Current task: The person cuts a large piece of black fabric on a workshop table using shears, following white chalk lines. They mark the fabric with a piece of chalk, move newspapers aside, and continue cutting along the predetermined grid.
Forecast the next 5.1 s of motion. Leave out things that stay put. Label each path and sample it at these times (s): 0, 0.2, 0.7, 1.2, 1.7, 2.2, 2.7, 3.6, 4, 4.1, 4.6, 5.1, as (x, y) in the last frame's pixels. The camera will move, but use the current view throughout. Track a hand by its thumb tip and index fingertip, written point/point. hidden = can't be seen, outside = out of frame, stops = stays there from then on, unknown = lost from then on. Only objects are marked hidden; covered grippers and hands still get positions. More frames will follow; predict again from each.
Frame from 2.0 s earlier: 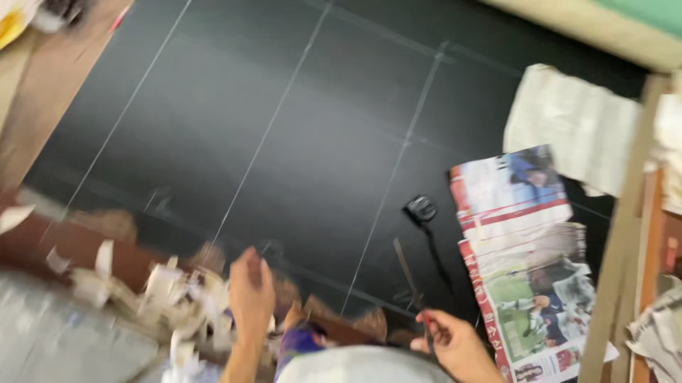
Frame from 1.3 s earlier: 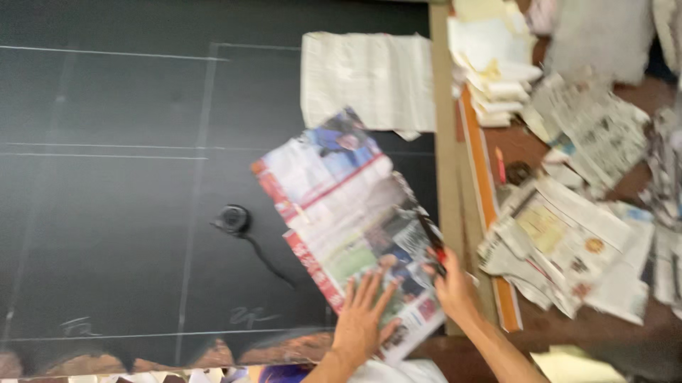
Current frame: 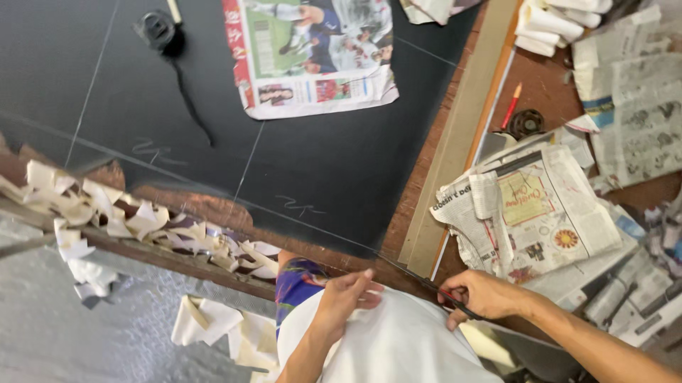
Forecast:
red-handled shears: (432, 286) (425, 278) (426, 277) (406, 270) (378, 261) (352, 251) (321, 239) (262, 218) (234, 206) (225, 203) (189, 190) (159, 178)
large chalk-marked black fabric sheet: (202, 106) (202, 106) (258, 156) (248, 158) (239, 158) (218, 151) (208, 131) (143, 104) (145, 106) (142, 106) (157, 101) (174, 100)
left hand: (366, 272)/(373, 279) (371, 258)/(379, 264) (374, 260)/(379, 264) (373, 261)/(374, 264) (371, 264)/(377, 269) (375, 271)/(378, 268) (373, 270)/(376, 267) (370, 275)/(372, 277) (375, 280)/(374, 282) (375, 280)/(375, 283) (385, 289)/(386, 288) (389, 291)/(391, 293)
right hand: (449, 330)/(448, 308) (444, 322)/(443, 298) (439, 317)/(443, 293) (418, 308)/(425, 286) (389, 300)/(398, 280) (359, 286)/(367, 269) (323, 272)/(335, 254) (261, 249)/(277, 231) (232, 237)/(248, 221) (226, 235)/(243, 220) (188, 220)/(205, 208) (154, 207)/(175, 195)

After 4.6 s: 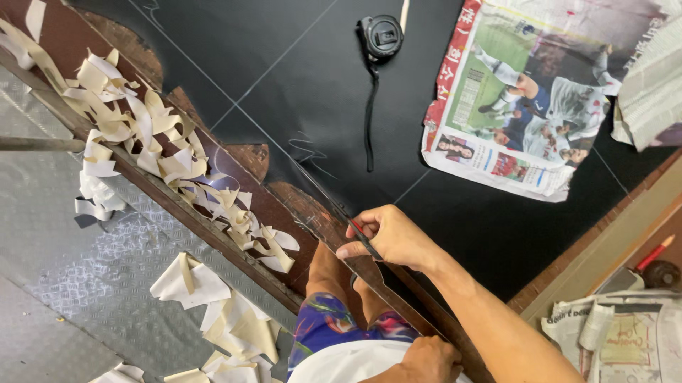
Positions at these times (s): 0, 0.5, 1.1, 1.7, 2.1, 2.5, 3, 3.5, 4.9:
red-handled shears: (345, 218) (319, 192) (312, 176) (290, 168) (265, 144) (233, 114) (199, 80) (166, 45) outside
large chalk-marked black fabric sheet: (320, 96) (322, 94) (306, 31) outside outside outside outside outside outside
left hand: (457, 370)/(454, 366) (455, 370)/(452, 369) (275, 207)/(276, 217) (235, 135)/(216, 148) (236, 135)/(220, 149) (232, 134)/(218, 135) (236, 144)/(205, 127) (234, 140)/(214, 133) (177, 114)/(178, 122)
right hand: (339, 253)/(352, 242) (308, 225)/(324, 215) (307, 217)/(325, 204) (279, 203)/(298, 193) (253, 180)/(274, 173) (221, 152)/(244, 147) (183, 117)/(212, 115) (150, 78)/(180, 78) outside

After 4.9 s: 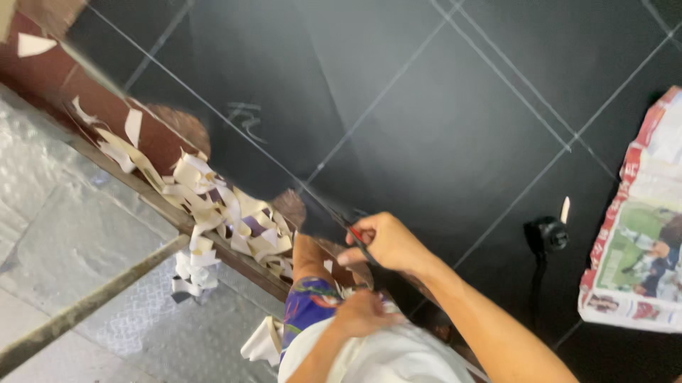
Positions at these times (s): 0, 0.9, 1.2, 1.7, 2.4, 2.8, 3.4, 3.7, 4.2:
red-handled shears: (347, 227) (323, 206) (308, 194) (280, 168) (251, 145) (230, 126) (228, 118) (258, 122) (263, 152)
large chalk-marked black fabric sheet: (437, 138) (407, 92) (411, 91) (411, 89) (415, 82) (418, 79) (426, 74) (426, 63) (464, 90)
black fabric scrap with beige backing: hidden hidden hidden hidden hidden hidden hidden (245, 165) (237, 188)
left hand: (400, 314)/(385, 307) (272, 194)/(270, 195) (270, 194)/(268, 197) (274, 196)/(269, 207) (272, 196)/(266, 200) (277, 200)/(269, 212) (278, 200)/(265, 216) (261, 202)/(260, 209) (254, 228)/(253, 216)
right hand: (343, 260)/(356, 246) (305, 235)/(321, 222) (288, 222)/(305, 213) (255, 193)/(271, 184) (215, 161)/(235, 155) (195, 144)/(215, 138) (187, 137)/(209, 131) (234, 143)/(249, 134) (251, 183)/(268, 153)

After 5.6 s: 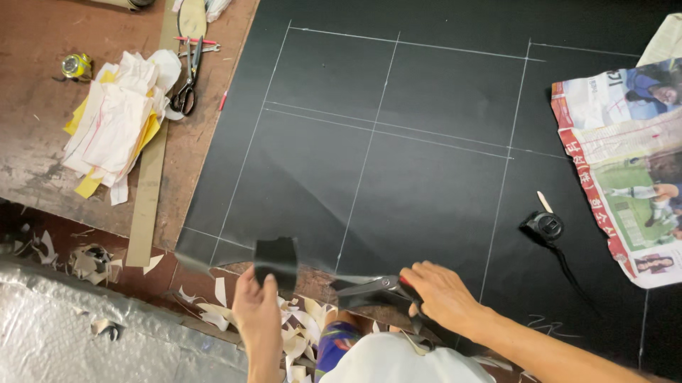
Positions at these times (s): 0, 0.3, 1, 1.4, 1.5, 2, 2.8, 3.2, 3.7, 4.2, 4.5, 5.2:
red-handled shears: (386, 286) (400, 271) stops
black fabric scrap with beige backing: (276, 263) (312, 267) (331, 173) (366, 115) (369, 117) (372, 116) (352, 115) (333, 112) (305, 99) (276, 97) (285, 99) (266, 100)
left hand: (276, 278)/(268, 263) (306, 275)/(307, 257) (318, 188)/(320, 172) (345, 158)/(336, 141) (349, 161)/(340, 145) (352, 155)/(342, 140) (351, 157)/(341, 141) (352, 159)/(342, 144) stops
right hand: (413, 306)/(406, 277) (420, 291)/(402, 248) (330, 168)/(339, 154) (362, 114)/(362, 110) (363, 118)/(364, 112) (362, 114)/(367, 108) (342, 113)/(348, 108) (324, 111)/(329, 105) (302, 102)/(307, 97) (279, 98)/(285, 94) (279, 99)/(282, 95) (268, 98)/(270, 94)

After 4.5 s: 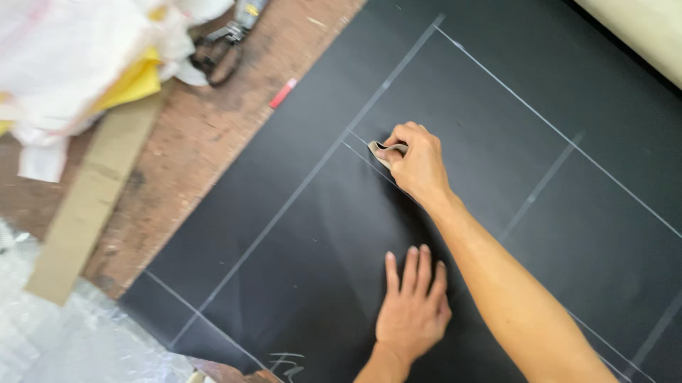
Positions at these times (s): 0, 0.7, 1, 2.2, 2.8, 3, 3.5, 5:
black fabric scrap with beige backing: (384, 153) (352, 138) (352, 135) (529, 275) (604, 353) outside outside (613, 353)
left hand: (443, 299)/(438, 263) (441, 297)/(436, 263) (449, 300)/(443, 259) (440, 290)/(457, 261) (439, 291)/(456, 262) (441, 292)/(458, 263) stops
right hand: (373, 148)/(382, 146) (356, 137)/(362, 133) (353, 127)/(367, 130) (514, 285)/(524, 263) (611, 350)/(620, 337) outside/(645, 377) (647, 378)/(660, 376) (610, 369)/(615, 348)

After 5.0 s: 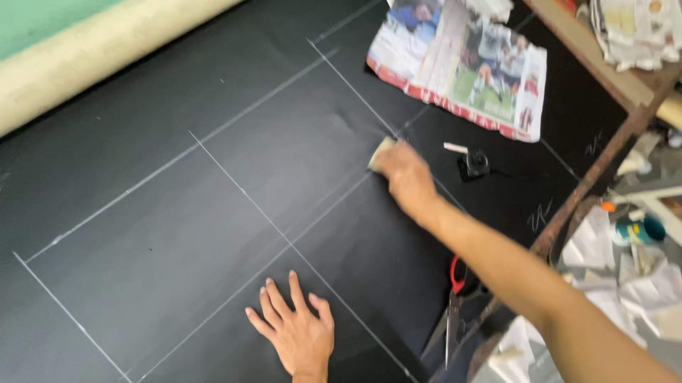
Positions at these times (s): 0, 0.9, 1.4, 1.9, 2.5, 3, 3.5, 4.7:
red-handled shears: (454, 303) (454, 303) (454, 303) (454, 303) (454, 303) (465, 300) (488, 307) outside
large chalk-marked black fabric sheet: (304, 213) (304, 213) (304, 213) (304, 213) (304, 213) (304, 213) (304, 213) (337, 298)
black fabric scrap with beige backing: (384, 155) (359, 173) (307, 224) (308, 224) outside hidden hidden hidden
left hand: (310, 294)/(289, 272) (311, 292)/(290, 269) (312, 292)/(290, 270) (310, 294)/(288, 271) (310, 293)/(279, 268) outside outside outside
right hand: (395, 161)/(380, 153) (352, 197)/(341, 184) (306, 240)/(295, 228) (300, 249)/(286, 230) outside/(506, 357) (503, 314)/(473, 292) (519, 315)/(500, 291) outside

